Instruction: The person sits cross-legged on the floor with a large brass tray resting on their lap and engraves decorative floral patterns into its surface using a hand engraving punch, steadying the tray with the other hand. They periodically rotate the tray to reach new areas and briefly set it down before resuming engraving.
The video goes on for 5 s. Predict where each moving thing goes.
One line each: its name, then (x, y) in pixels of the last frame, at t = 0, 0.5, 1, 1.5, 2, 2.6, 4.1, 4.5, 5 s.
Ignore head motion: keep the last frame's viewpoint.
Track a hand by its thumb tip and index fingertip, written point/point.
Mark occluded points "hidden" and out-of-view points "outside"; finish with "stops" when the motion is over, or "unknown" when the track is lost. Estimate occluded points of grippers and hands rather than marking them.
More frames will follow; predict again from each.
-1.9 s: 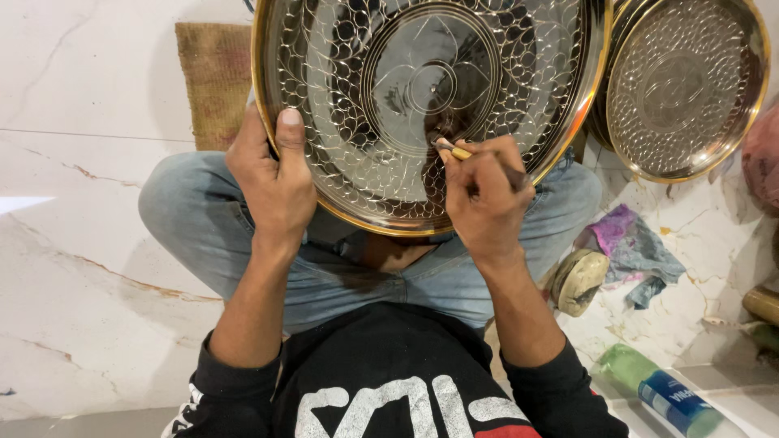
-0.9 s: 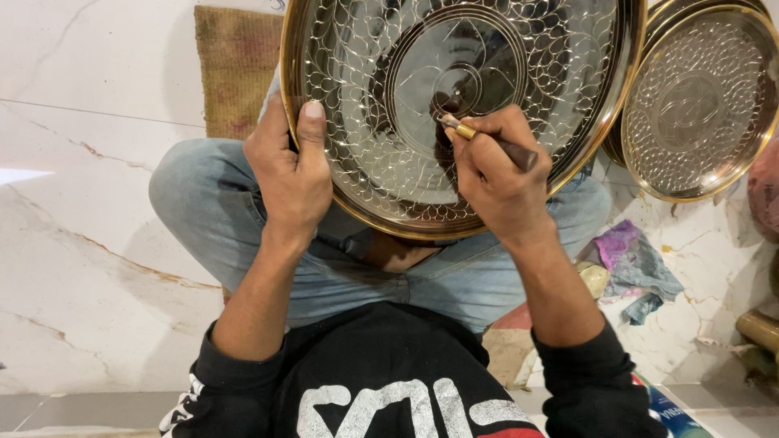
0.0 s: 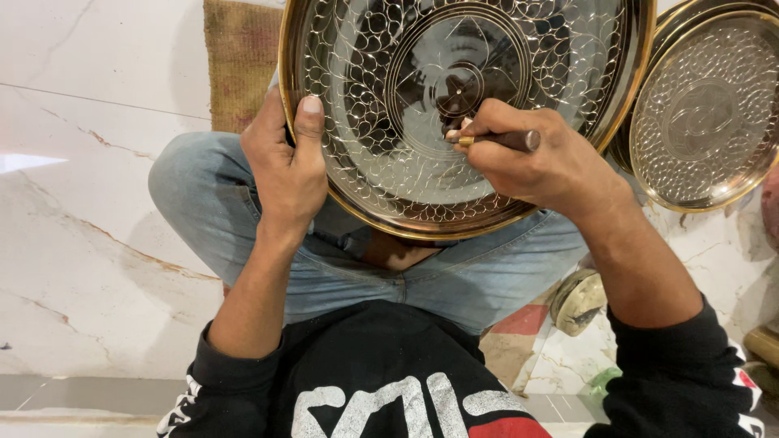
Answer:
large engraved brass tray: (460, 90) (454, 88) (442, 80) (448, 78) (453, 84) (463, 87) (460, 93) (456, 93) (453, 92)
wooden-handled engraving punch: (492, 141) (488, 140) (590, 199) (609, 240) (494, 145) (491, 140) (492, 147) (493, 151) (523, 133)
left hand: (314, 97)/(315, 76) (310, 97)/(313, 92) (283, 120)/(274, 113) (313, 129)/(269, 104) (312, 69)/(295, 43) (323, 88)/(321, 78) (316, 88)/(319, 93) (314, 90)/(315, 101) (313, 103)/(308, 99)
right hand: (477, 142)/(500, 158) (466, 136)/(491, 152) (579, 175)/(587, 176) (589, 216)/(598, 238) (458, 134)/(472, 140) (453, 125)/(474, 147) (471, 153)/(501, 167) (471, 154)/(504, 171) (485, 131)/(505, 141)

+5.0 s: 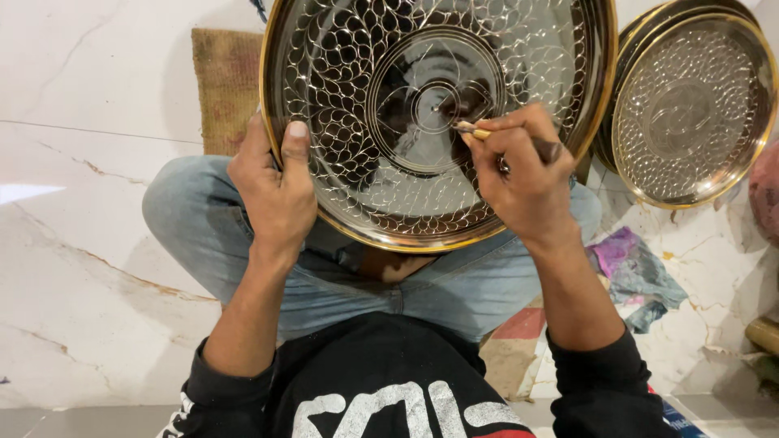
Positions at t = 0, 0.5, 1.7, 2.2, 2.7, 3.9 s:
wooden-handled engraving punch: (508, 140) (502, 144) (491, 174) (484, 177) (492, 180) (549, 223)
left hand: (301, 122)/(296, 118) (299, 121)/(299, 124) (297, 119)/(299, 128) (296, 118)/(301, 129) (286, 119)/(295, 120) (288, 80)/(294, 81)
right hand: (471, 140)/(491, 149) (463, 142)/(490, 158) (456, 158)/(477, 185) (447, 165)/(468, 187) (460, 166)/(479, 192) (518, 202)/(531, 214)

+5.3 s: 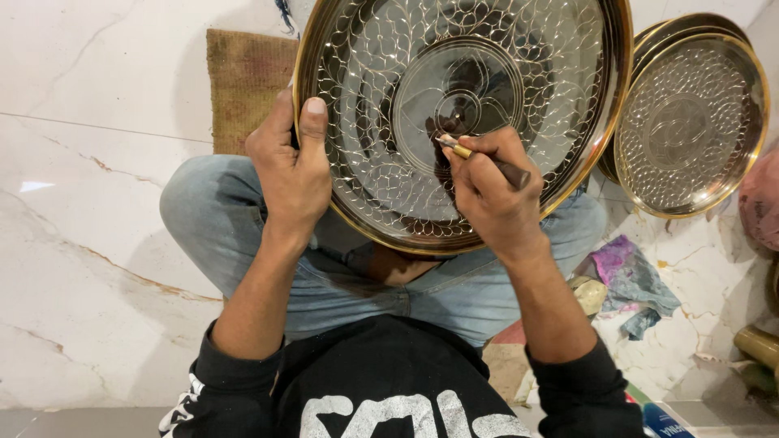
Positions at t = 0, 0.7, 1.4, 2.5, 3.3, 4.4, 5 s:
large engraved brass tray: (459, 109) (456, 112) (453, 111) (449, 112) (448, 113) (447, 114) (438, 96)
wooden-handled engraving punch: (482, 159) (484, 160) (485, 169) (506, 160) (500, 182) (488, 191) (583, 223)
left hand: (318, 100)/(326, 100) (314, 99)/(320, 102) (309, 103)/(318, 104) (308, 122)/(310, 122) (303, 123)/(307, 112) (303, 124)/(305, 109) (371, 219)/(316, 191)
right hand: (445, 150)/(470, 170) (453, 162)/(487, 178) (459, 171)/(489, 185) (474, 152)/(496, 171) (468, 164)/(486, 191) (453, 178)/(471, 199) (563, 206)/(577, 232)

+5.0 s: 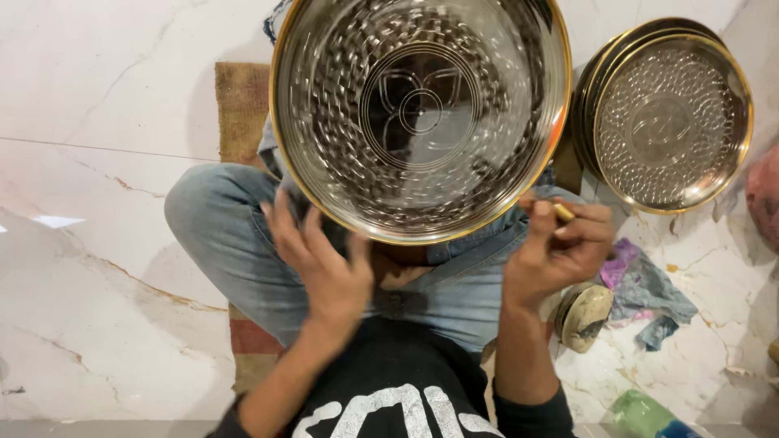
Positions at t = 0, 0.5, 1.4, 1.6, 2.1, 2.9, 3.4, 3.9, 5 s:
large engraved brass tray: (420, 107) (423, 106) (436, 112) (435, 111) (435, 114) (430, 116) stops
wooden-handled engraving punch: (570, 219) (504, 202) (467, 162) (469, 163) (468, 163) (468, 170) (485, 165) (492, 157) (483, 184)
left hand: (363, 224)/(312, 200) (299, 115)/(298, 126) (318, 138)/(316, 134) (316, 139)/(315, 131) (315, 139)/(315, 135) (306, 134)/(307, 136) (304, 140)/(304, 146) (318, 162)/(308, 158) (312, 163)/(310, 163)
right hand: (547, 203)/(565, 229) (472, 188)/(490, 206) (433, 149)/(451, 168) (434, 152)/(451, 171) (433, 160)/(456, 174) (441, 173)/(471, 186) (450, 166)/(475, 178) (458, 152)/(474, 165) (451, 172)/(470, 195)

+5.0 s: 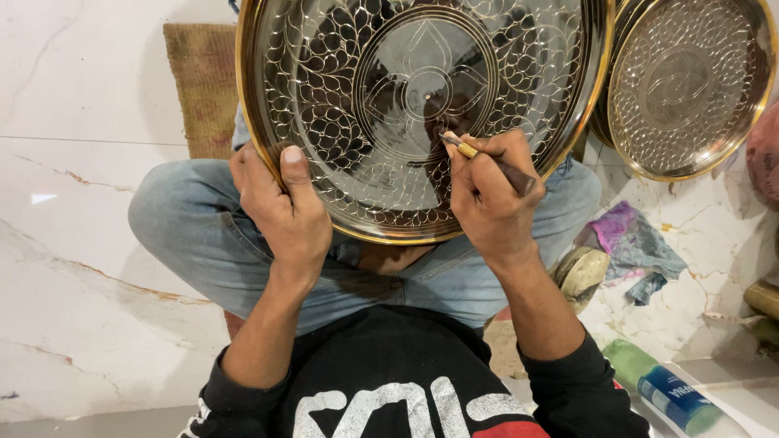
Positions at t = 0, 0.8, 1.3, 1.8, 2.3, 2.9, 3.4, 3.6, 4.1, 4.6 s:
large engraved brass tray: (426, 92) (426, 89) (415, 76) (415, 76) (415, 76) (415, 76) (413, 83) (417, 86) stops
wooden-handled engraving punch: (487, 161) (486, 163) (558, 225) (456, 219) (503, 190) (537, 167) (481, 179) (490, 180) (470, 141) (471, 148)
left hand: (296, 148)/(292, 146) (290, 148)/(265, 121) (209, 166)/(167, 122) (362, 333)/(370, 318) (272, 159)/(249, 152) (382, 194)/(365, 176) (283, 103)/(279, 102) (280, 107)/(276, 104) (278, 104)/(278, 100) (276, 105)/(274, 96)
right hand: (451, 147)/(472, 174) (451, 153)/(467, 173) (526, 208)/(547, 224) (420, 203)/(437, 216) (473, 171)/(485, 187) (501, 146)/(521, 165) (450, 166)/(463, 173) (454, 163)/(465, 174) (431, 135)/(455, 146) (434, 139)/(461, 160)

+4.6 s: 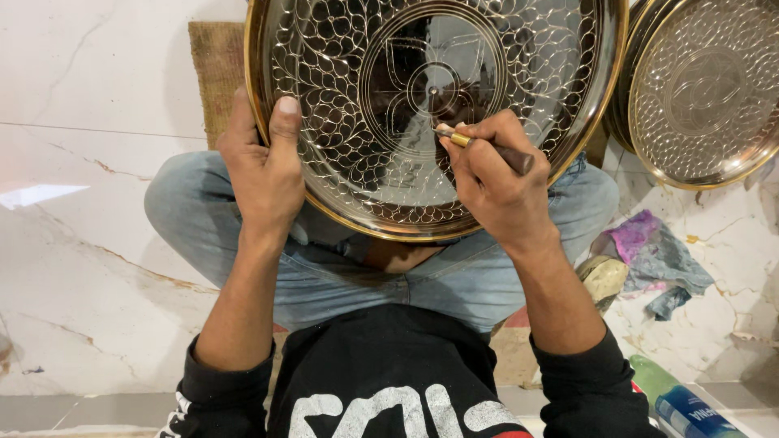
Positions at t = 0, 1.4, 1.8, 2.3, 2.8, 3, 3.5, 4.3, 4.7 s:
large engraved brass tray: (433, 88) (429, 86) (430, 87) (432, 89) (432, 89) (431, 86) (430, 76) (441, 56) (479, 63)
wooden-handled engraving punch: (483, 148) (499, 166) (499, 165) (497, 170) (494, 173) (489, 172) (482, 159) (468, 128) (501, 134)
left hand: (290, 100)/(290, 92) (293, 116)/(286, 128) (293, 117)/(288, 125) (292, 117)/(293, 124) (292, 116)/(292, 125) (294, 119)/(290, 122) (309, 81)/(300, 55) (326, 35)/(321, 22) (361, 52)/(353, 30)
right hand: (446, 138)/(473, 160) (468, 145)/(481, 163) (465, 142)/(480, 177) (462, 149)/(477, 185) (455, 153)/(473, 186) (455, 158)/(473, 185) (452, 142)/(465, 168) (439, 114)/(448, 126) (476, 123)/(484, 134)

